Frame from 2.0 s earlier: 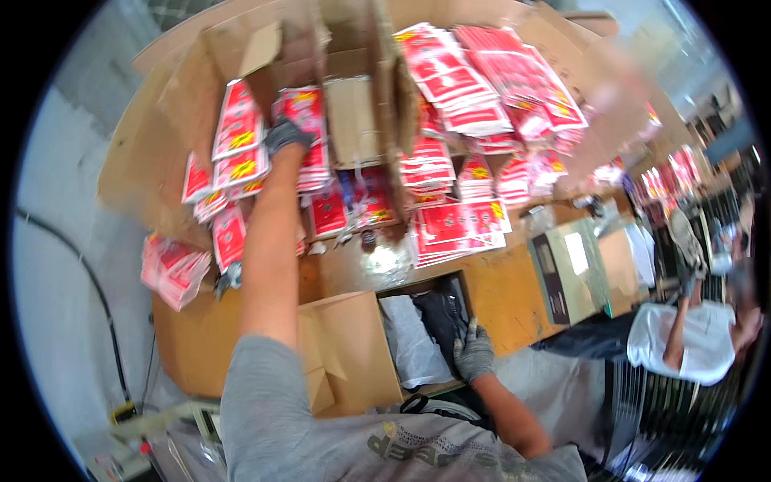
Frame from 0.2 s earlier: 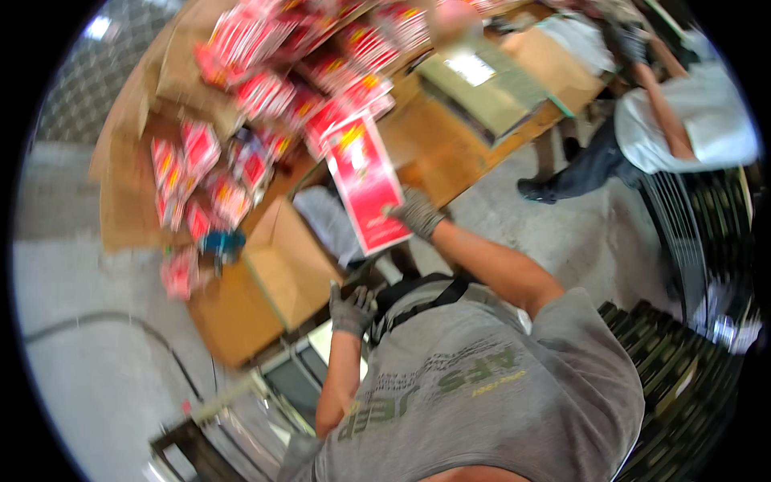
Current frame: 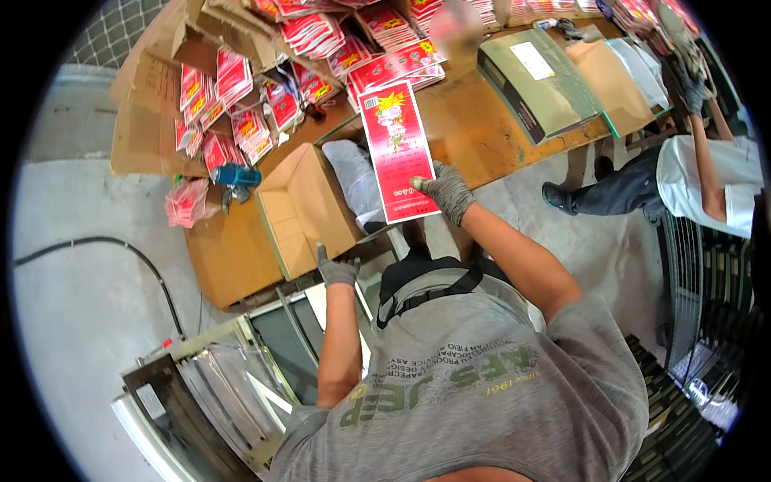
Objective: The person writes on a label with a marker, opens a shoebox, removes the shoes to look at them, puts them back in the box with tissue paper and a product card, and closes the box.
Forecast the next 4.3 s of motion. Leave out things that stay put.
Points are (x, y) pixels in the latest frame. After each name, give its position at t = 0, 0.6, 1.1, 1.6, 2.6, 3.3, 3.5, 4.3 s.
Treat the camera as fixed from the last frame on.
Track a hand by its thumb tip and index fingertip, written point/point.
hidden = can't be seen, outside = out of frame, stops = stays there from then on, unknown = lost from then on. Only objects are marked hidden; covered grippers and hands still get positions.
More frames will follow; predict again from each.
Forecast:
olive green shoebox: (331, 202) (337, 195) (338, 198) (376, 176) (400, 165) (377, 153) (373, 144) (390, 163)
red product card: (399, 151) (365, 174) (366, 174) hidden hidden hidden hidden hidden
red and black roller marker: (314, 113) (314, 113) (314, 113) (314, 113) (314, 113) (338, 155) (356, 166) (311, 157)
left hand: (320, 242)/(339, 242) (352, 255)/(339, 254) (363, 262)/(353, 257) (378, 223)/(364, 220) (335, 164)/(331, 172) (338, 154)/(350, 156) (355, 173)/(379, 178) (326, 157)/(316, 156)
right hand: (411, 180)/(411, 172) (378, 232)/(379, 201) (400, 194)/(412, 160) (418, 164)/(423, 152) (443, 181)/(458, 159) (386, 191)/(396, 152) (361, 183)/(363, 153) (428, 176)/(444, 157)

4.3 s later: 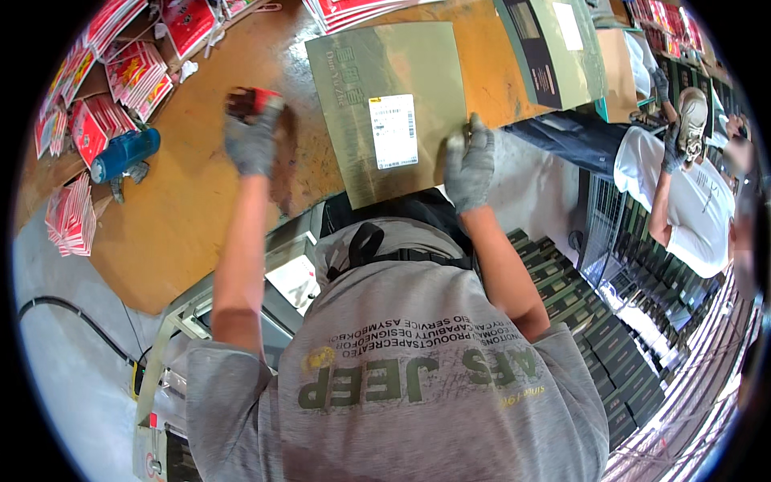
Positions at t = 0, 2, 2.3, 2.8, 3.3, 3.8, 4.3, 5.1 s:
olive green shoebox: (388, 111) (418, 113) (563, 259) (568, 323) (600, 330) (590, 348) (588, 348) hidden
red and black roller marker: (254, 101) (201, 93) stops
left hand: (278, 98)/(256, 95) (314, 149)/(321, 137) (395, 129)/(399, 131) (408, 127)/(407, 130) (427, 241)/(416, 227) (457, 250)/(452, 234) (421, 239)/(427, 214) (376, 246)/(367, 239)
right hand: (449, 142)/(468, 118) (449, 171)/(468, 126) (526, 284)/(531, 250) (537, 336)/(540, 326) (586, 343)/(584, 334) (584, 332)/(588, 339) (575, 316)/(584, 318) (552, 106)/(553, 100)

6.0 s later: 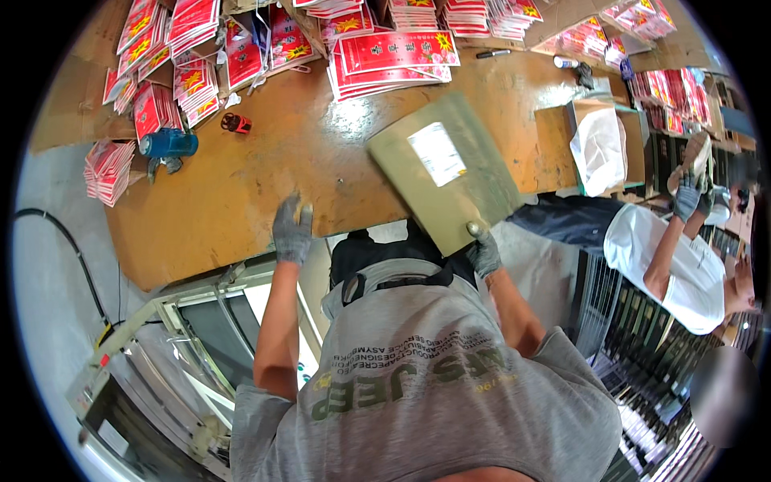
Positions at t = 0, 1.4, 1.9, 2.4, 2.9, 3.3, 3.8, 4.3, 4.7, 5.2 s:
olive green shoebox: (443, 169) (356, 183) (356, 183) (356, 181) (358, 185) (342, 214) (343, 228) (341, 222) (316, 199) (288, 206)
left hand: (309, 209)/(295, 197) (322, 216)/(313, 213) (324, 216)/(313, 214) (324, 215)/(313, 214) (306, 228)/(310, 221) (258, 216)/(287, 202) (287, 245)/(315, 228) (308, 290)/(304, 239) (292, 211)/(221, 155) (160, 228)/(173, 229)
right hand: (474, 226)/(466, 213) (405, 179)/(397, 163) (405, 178)/(398, 164) (406, 177)/(399, 161) (405, 184)/(396, 155) (393, 156)/(371, 170) (392, 159)/(367, 182) (401, 147)/(374, 165) (435, 149)/(388, 145) (387, 197)/(390, 186)

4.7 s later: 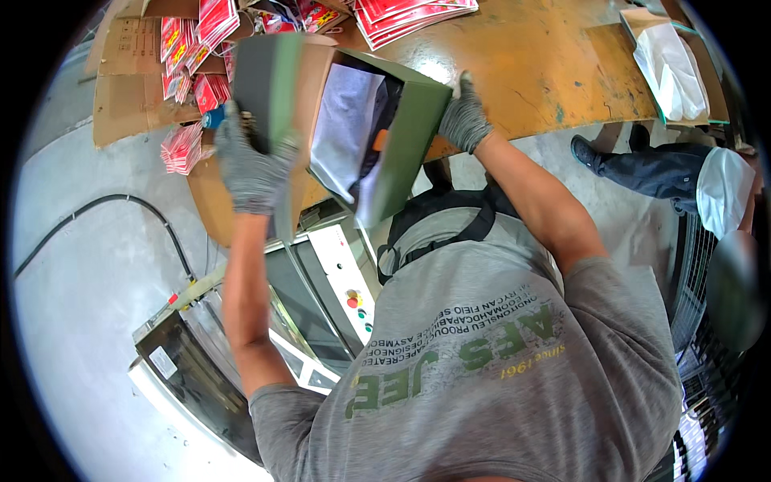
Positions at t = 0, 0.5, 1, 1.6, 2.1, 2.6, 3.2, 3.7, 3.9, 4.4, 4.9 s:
olive green shoebox: (349, 133) (343, 151) (352, 147) (346, 143) (346, 143) (346, 143) (346, 143) (346, 143) (346, 143) (358, 132) (343, 129)
white tissue paper: (345, 127) (345, 127) (326, 129) (270, 162) (274, 163) (309, 145) (309, 153) (307, 157) (313, 152) (292, 174) (292, 174)
gray and black shoe: hidden hidden hidden (366, 133) (336, 142) (442, 45) (419, 67) stops
gray and black shoe: (383, 127) (383, 127) (383, 127) (383, 127) (383, 127) (383, 127) (386, 119) (376, 110) (362, 123) (364, 81) (333, 135)
left hand: (302, 135)/(234, 102) (224, 183)/(238, 183) (427, 162)/(401, 139) (304, 204)/(301, 199) (336, 178)/(339, 163) (363, 178)/(330, 162) (361, 167)/(329, 165) (362, 165)/(336, 164) (366, 172)/(353, 167) (312, 182)/(289, 188) (321, 145)/(333, 129)
right hand: (469, 69)/(422, 75) (431, 127)/(438, 118) (434, 104)/(444, 83) (411, 140)/(413, 138) (352, 147)/(346, 139) (480, 116)/(471, 111) (365, 108)/(347, 104) (406, 83)/(395, 85) (408, 94)/(398, 90) (401, 103)/(416, 84) (355, 173)/(353, 152)

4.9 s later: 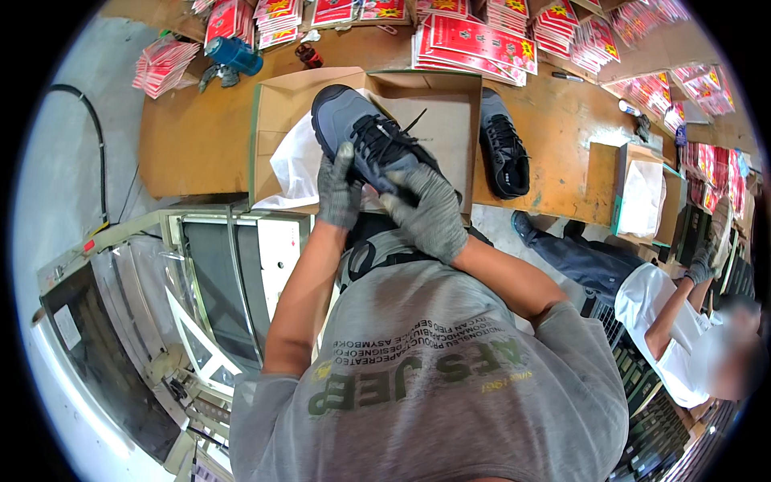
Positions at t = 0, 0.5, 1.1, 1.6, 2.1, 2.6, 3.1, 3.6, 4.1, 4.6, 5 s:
olive green shoebox: (367, 139) (358, 146) (342, 149) stops
gray and black shoe: (376, 147) (339, 153) (399, 139) (408, 142) (389, 99) (379, 13) outside (499, 3) (364, 148) (377, 144) (378, 152)
left hand: (345, 146)/(351, 131) (299, 142)/(322, 129) (396, 171)/(362, 124) (400, 153)/(400, 126) (393, 135)/(333, 84) (373, 96)/outside (429, 79)/outside (471, 101)/outside (349, 196)/(363, 148) (360, 193)/(368, 149) (365, 201)/(368, 155)
right hand: (385, 197)/(391, 176) (447, 166)/(466, 145) (412, 177)/(417, 138) (430, 175)/(415, 146) (425, 144)/(405, 108) (436, 100)/(409, 11) (511, 92)/outside (545, 125)/(521, 13) (514, 171)/(514, 172) (511, 146)/(506, 153) (531, 149)/(530, 136)

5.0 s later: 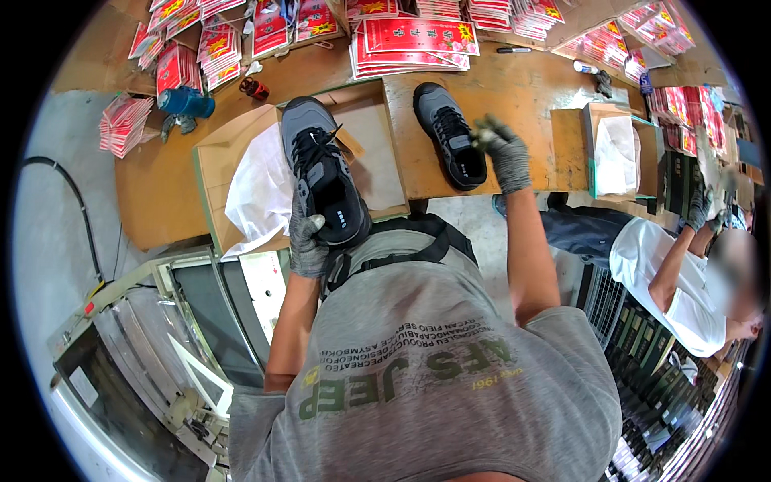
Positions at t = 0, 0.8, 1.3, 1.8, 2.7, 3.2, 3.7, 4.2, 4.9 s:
gray and black shoe: (449, 135) (446, 130) (430, 87) (445, 70) (451, 77) (434, 124) (485, 176) (471, 152) (404, 156)
gray and black shoe: (324, 171) (337, 158) (345, 103) (326, 69) (334, 77) (352, 126) (318, 153) (321, 156) (316, 150)
left hand: (322, 220)/(320, 174) (341, 217)/(326, 163) (349, 191)/(315, 108) (324, 170)/(284, 72) (331, 156)/(296, 61) (355, 170)/(322, 120) (340, 189)/(309, 163) (344, 187)/(312, 160) (333, 112)/(354, 102)
right hand: (484, 132)/(483, 118) (472, 169)/(468, 119) (454, 167)/(459, 89) (461, 180)/(482, 62) (402, 173)/(456, 83) (459, 167)/(459, 122) (497, 202)/(470, 184) (485, 171)/(457, 162) (467, 187)/(440, 144)

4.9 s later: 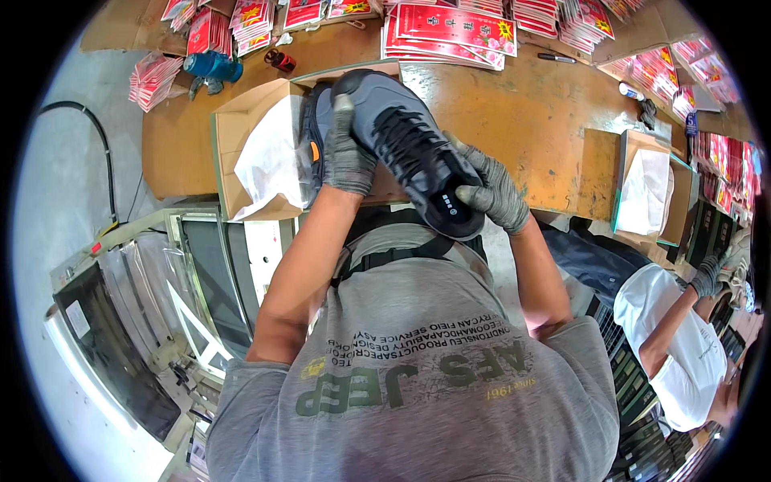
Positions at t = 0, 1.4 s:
gray and black shoe: (410, 151) (458, 136)
left hand: (338, 97)/(366, 88) (317, 194)/(288, 157)
right hand: (463, 196)/(447, 144) (356, 152)/(364, 145)

